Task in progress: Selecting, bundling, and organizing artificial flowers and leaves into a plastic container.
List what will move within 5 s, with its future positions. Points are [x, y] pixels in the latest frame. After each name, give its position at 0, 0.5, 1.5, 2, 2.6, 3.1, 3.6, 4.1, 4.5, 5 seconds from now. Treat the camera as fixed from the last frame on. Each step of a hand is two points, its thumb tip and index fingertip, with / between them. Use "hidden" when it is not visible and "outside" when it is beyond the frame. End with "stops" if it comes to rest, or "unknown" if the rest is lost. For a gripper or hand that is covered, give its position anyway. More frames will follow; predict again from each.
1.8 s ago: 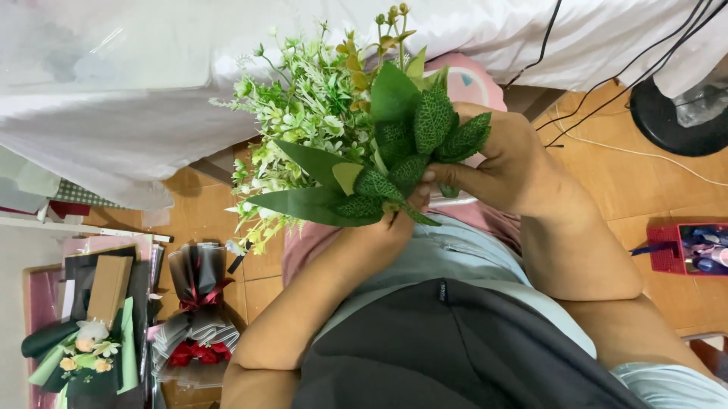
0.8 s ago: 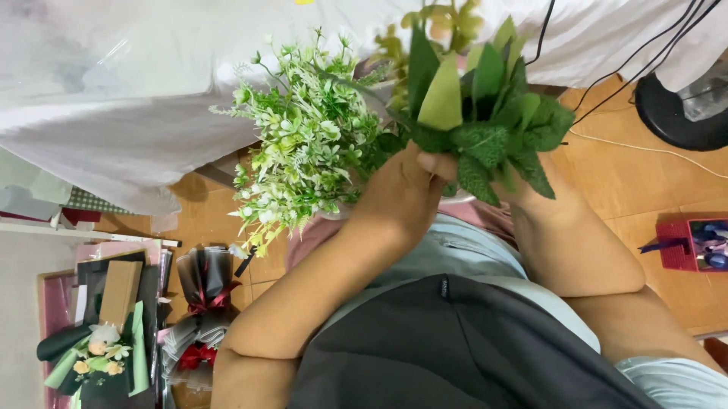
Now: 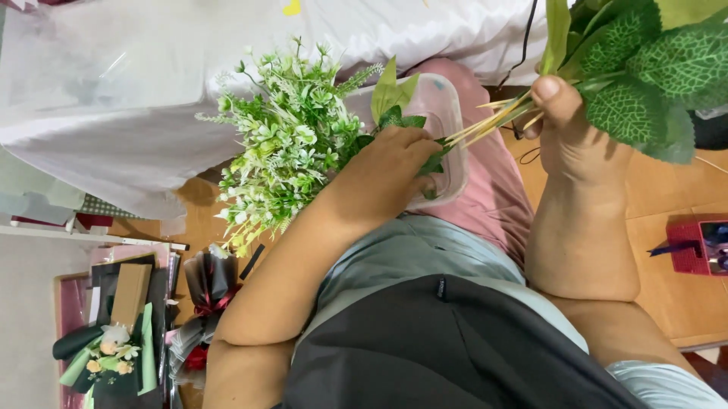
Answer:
dark green leaf bunch with yellow sprigs: [614, 68] [620, 70] [474, 75] [385, 80] [376, 91] [360, 94] [344, 108] [346, 111] [333, 98] [334, 84]
small bunch of light and dark leaves: [396, 116] [397, 115] [379, 102] [350, 88] hidden hidden hidden hidden hidden hidden
white and green artificial flower bunch: [284, 142] [284, 142] [284, 142] [284, 142] [284, 142] [288, 144] [270, 169] [253, 168] stops
clear plastic container: [415, 142] [415, 142] [415, 142] [415, 142] [402, 159] [386, 158] [377, 170] [396, 159] stops
left hand: [430, 183]/[442, 146] [406, 177]/[439, 129] [352, 110]/[368, 126] [357, 122]/[364, 128] [250, 195]/[210, 150] [203, 199]/[238, 159] [166, 231]/[198, 182] [395, 227]/[398, 209] [353, 142]/[369, 113] [360, 139]/[358, 112]
right hand: [544, 79]/[552, 76] [541, 81]/[562, 50] [439, 111]/[457, 77] [427, 108]/[422, 97] [435, 125]/[418, 113] [406, 121]/[391, 105] [381, 138]/[376, 127] [401, 139]/[391, 138] [383, 154]/[388, 158] [405, 23]/[411, 18]

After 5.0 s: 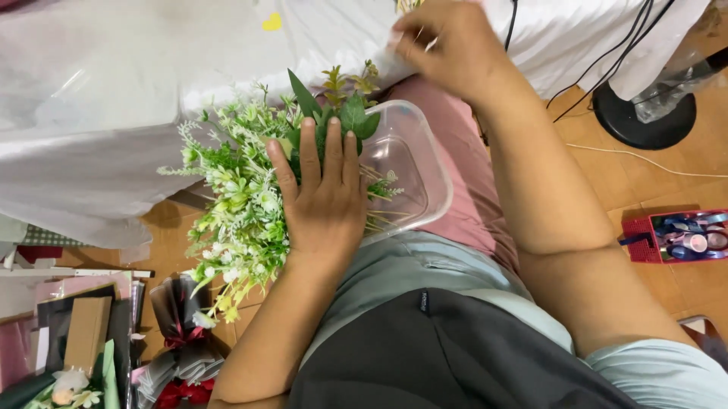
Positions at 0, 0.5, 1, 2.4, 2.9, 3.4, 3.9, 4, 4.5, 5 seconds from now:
dark green leaf bunch with yellow sprigs: [336, 116] [332, 117] [336, 113] hidden [366, 157] stops
bright green mixed leaf bunch: hidden hidden outside [383, 113] [322, 114] [313, 119] [282, 122] [279, 124] [307, 125] [361, 134]
muted green leaf bunch: hidden hidden hidden [448, 148] [459, 135] [435, 120] [391, 179] stops
left hand: [355, 166]/[352, 137] [367, 175]/[355, 139] [372, 175]/[357, 136] [390, 194]/[380, 182] [368, 198]/[359, 165] [370, 201]/[359, 167] [361, 202]/[353, 191] [356, 200]/[356, 198] [373, 202]/[369, 199] [404, 224]/[383, 202]
right hand: [393, 46]/[399, 41] outside unknown

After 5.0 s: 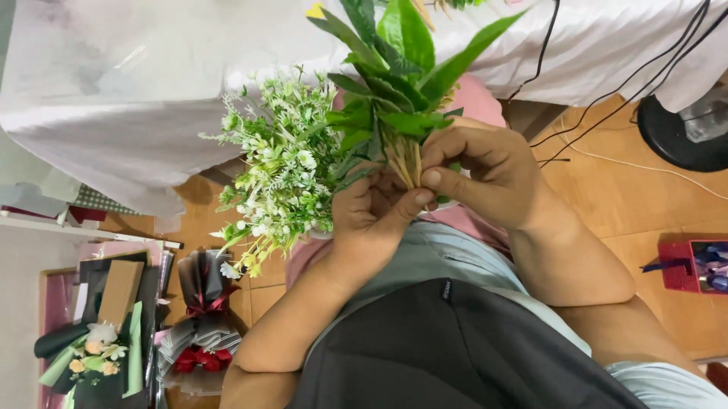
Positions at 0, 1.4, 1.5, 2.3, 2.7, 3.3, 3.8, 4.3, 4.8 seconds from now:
bright green mixed leaf bunch: [396, 100] [329, 161] [326, 158] [339, 194] [359, 192] [335, 189] [315, 205] [304, 210] [343, 205]
left hand: [427, 196]/[410, 173] [395, 170]/[398, 161] [394, 173]/[396, 162] [413, 191]/[399, 170] [384, 179]/[372, 165] [409, 184]/[398, 174] [394, 188]/[394, 193] [380, 178]/[377, 191] [386, 158]/[388, 160]
right hand: [423, 175]/[425, 173] [420, 167]/[421, 172] [421, 167]/[423, 172] [441, 163]/[440, 163] [422, 168]/[421, 174] [424, 155]/[429, 160] [429, 158]/[431, 161] [448, 152]/[453, 125] [407, 176]/[408, 169]

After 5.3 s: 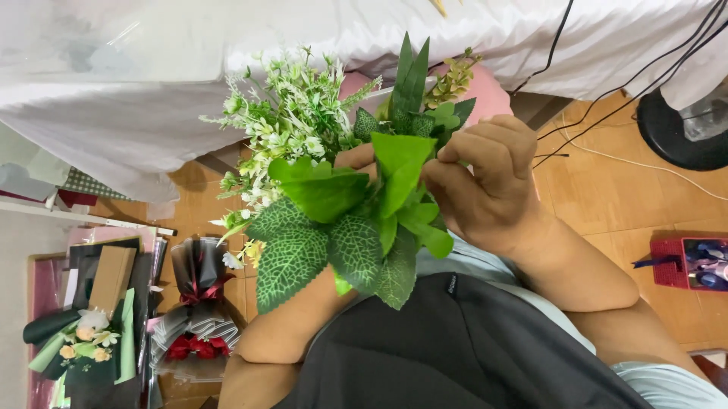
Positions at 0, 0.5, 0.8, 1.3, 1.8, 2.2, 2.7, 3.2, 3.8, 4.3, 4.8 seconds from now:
bright green mixed leaf bunch: [353, 210] [207, 211] [250, 233] [294, 213] [293, 219] [296, 213] [434, 149] [461, 147] [582, 93] [640, 86] [615, 88]
muted green leaf bunch: [444, 123] [444, 123] [444, 123] [444, 123] [444, 123] [444, 123] [444, 123] [444, 123] [444, 123] [447, 158] [436, 150]
left hand: [411, 174]/[402, 165] [294, 172]/[292, 171] [335, 188]/[334, 190] [370, 175]/[367, 177] [370, 173]/[369, 181] [371, 178]/[373, 183] [399, 186]/[409, 178] [421, 190]/[432, 159] [471, 168]/[461, 122] [416, 197]/[451, 144] [410, 188]/[439, 161]
right hand: [436, 156]/[436, 174] [447, 159]/[449, 163] [608, 81]/[612, 94] outside [511, 11]/[529, 17] [537, 4]/[555, 11] [461, 156]/[475, 166] [436, 174]/[429, 142] [509, 125]/[520, 88] [559, 99]/[584, 82] [531, 101]/[556, 106]

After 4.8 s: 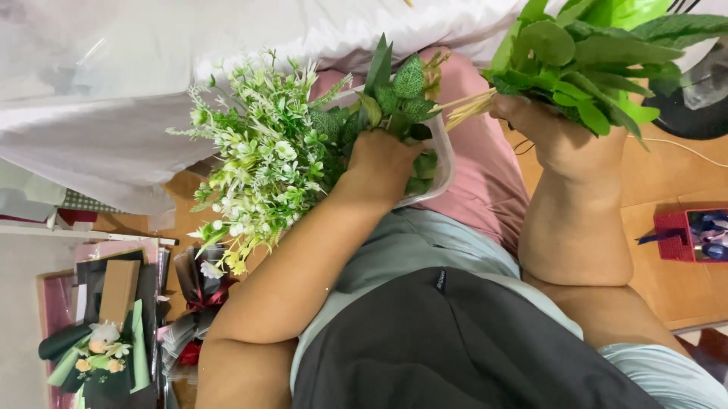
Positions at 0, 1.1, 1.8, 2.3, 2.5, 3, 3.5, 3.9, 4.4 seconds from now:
dark green leaf bunch with yellow sprigs: [387, 100] [340, 86] [335, 89] [337, 95] [342, 97] [338, 102] stops
bright green mixed leaf bunch: [574, 68] [440, 102] [411, 85] [375, 89] [378, 88] [374, 89] [371, 96] [388, 96] [386, 90]
muted green leaf bunch: [415, 142] [363, 93] [352, 88] [344, 94] [351, 96] [354, 105] [352, 108] [359, 108] [359, 108]
veined leaf sprig on a wooden pick: hidden [338, 111] [340, 122] [324, 169] [245, 222] [209, 164] [171, 169] [173, 192] [188, 172]
left hand: [393, 182]/[421, 153] [395, 136]/[379, 142] [377, 131]/[374, 136] [420, 174]/[375, 110] [388, 266]/[384, 205] [312, 185]/[310, 168] [260, 157]/[213, 120] [285, 147]/[239, 110] [285, 147]/[232, 115]
right hand: [493, 88]/[520, 90] [408, 138]/[429, 107] [412, 101]/[416, 61] [389, 114]/[389, 84] [393, 112]/[397, 75] [388, 119]/[399, 83] [397, 122]/[373, 71] [409, 145]/[390, 46] [347, 241]/[345, 210]

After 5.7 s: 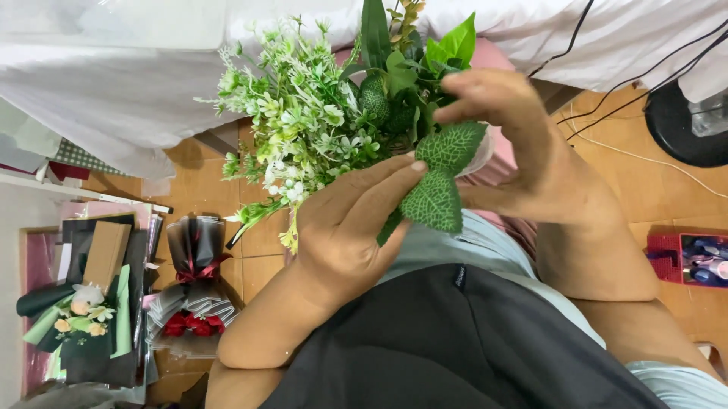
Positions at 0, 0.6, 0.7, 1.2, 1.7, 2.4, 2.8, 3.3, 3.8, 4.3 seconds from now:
dark green leaf bunch with yellow sprigs: [383, 86] [383, 86] [383, 86] [383, 86] [383, 86] [383, 86] [379, 78] [382, 74] [389, 70] [389, 70]
bright green mixed leaf bunch: [446, 66] [446, 66] [446, 66] [446, 66] [446, 66] [437, 93] [423, 96] [431, 110] [445, 100] [445, 100]
veined leaf sprig on a wooden pick: [435, 180] [573, 131] [586, 134] [433, 143] [428, 127] [416, 176] [416, 176] [408, 122] hidden hidden
left hand: [407, 203]/[420, 172] [453, 174]/[438, 167] [431, 180]/[433, 171] [387, 166]/[404, 171] [394, 162]/[411, 130] [403, 202]/[396, 180] [437, 223]/[428, 172] [409, 157]/[421, 143] [411, 160]/[423, 144] [417, 167]/[433, 155]
right hand: [449, 191]/[461, 112] [553, 123]/[575, 116] [567, 125]/[591, 120] [446, 142]/[433, 132] [422, 147]/[422, 109] [440, 153]/[441, 52] [421, 166]/[416, 73] [429, 158]/[413, 70] [463, 82]/[465, 60] [478, 87]/[476, 63]

